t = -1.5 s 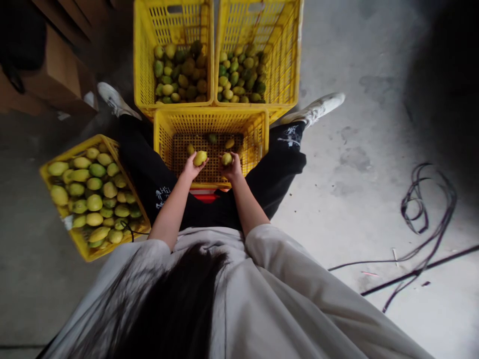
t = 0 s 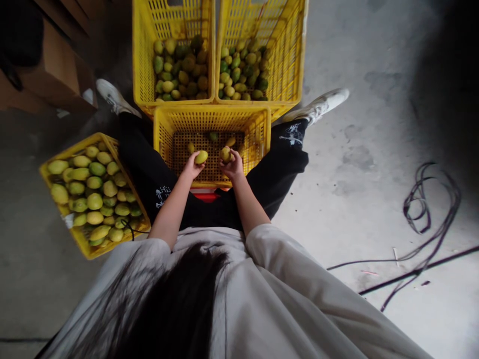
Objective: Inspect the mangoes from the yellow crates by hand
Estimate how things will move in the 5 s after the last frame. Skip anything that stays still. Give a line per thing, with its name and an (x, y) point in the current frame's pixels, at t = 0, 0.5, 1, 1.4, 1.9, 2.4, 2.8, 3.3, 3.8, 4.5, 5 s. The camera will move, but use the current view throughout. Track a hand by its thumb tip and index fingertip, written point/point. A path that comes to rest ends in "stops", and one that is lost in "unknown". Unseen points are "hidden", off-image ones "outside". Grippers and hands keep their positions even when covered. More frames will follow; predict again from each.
right hand: (227, 148)/(226, 148) (234, 146)/(230, 152) (241, 143)/(231, 154) (235, 149)/(235, 150) (230, 153)/(229, 150) (228, 150)/(228, 152) (223, 150)/(224, 149) (226, 152)/(226, 150) (232, 149)/(227, 152) (226, 149)/(225, 149) (224, 151)/(226, 151)

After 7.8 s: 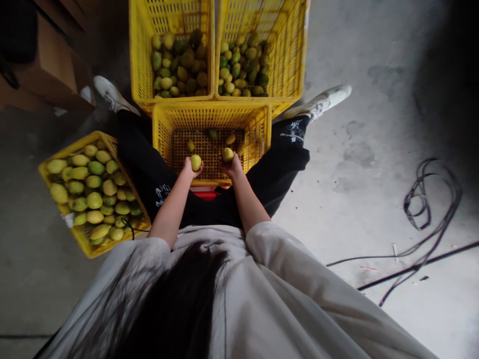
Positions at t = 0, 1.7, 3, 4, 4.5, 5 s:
small yellow-green mango: (228, 155) (229, 151) (230, 157) (231, 155) (219, 158) (219, 159)
left hand: (192, 157)/(198, 155) (199, 149)/(200, 151) (197, 148)/(199, 152) (193, 145)/(198, 153) (200, 151)/(200, 151) (197, 151)/(201, 151)
right hand: (229, 147)/(225, 150) (231, 146)/(229, 148) (231, 145)/(228, 148) (232, 145)/(228, 149) (220, 151)/(218, 148) (219, 150)/(220, 150)

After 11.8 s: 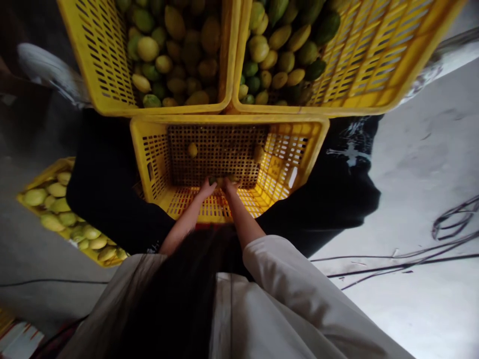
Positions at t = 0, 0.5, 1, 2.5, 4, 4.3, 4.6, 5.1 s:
green mango: (213, 181) (225, 181) (215, 192) (198, 198) (198, 193) stops
yellow pointed mango: hidden (234, 180) (244, 178) (246, 201) (246, 202) (250, 194) (242, 192) (241, 197)
left hand: (215, 184)/(215, 178) (227, 186)/(228, 179) (213, 189)/(216, 182) (187, 187)/(201, 187) (190, 187)/(198, 181) (192, 188)/(198, 181) (191, 187)/(196, 181) (195, 193)/(200, 180)

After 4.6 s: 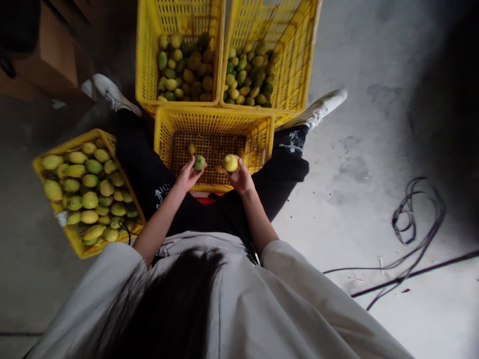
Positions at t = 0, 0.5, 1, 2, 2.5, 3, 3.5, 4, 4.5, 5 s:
right hand: (236, 158)/(235, 155) (236, 156)/(229, 156) (234, 154)/(226, 155) (231, 155)/(225, 155) (236, 156)/(228, 160) (229, 152)/(223, 157) (234, 151)/(226, 158) (232, 152)/(225, 161) (226, 154)/(226, 160) (229, 155)/(225, 159)

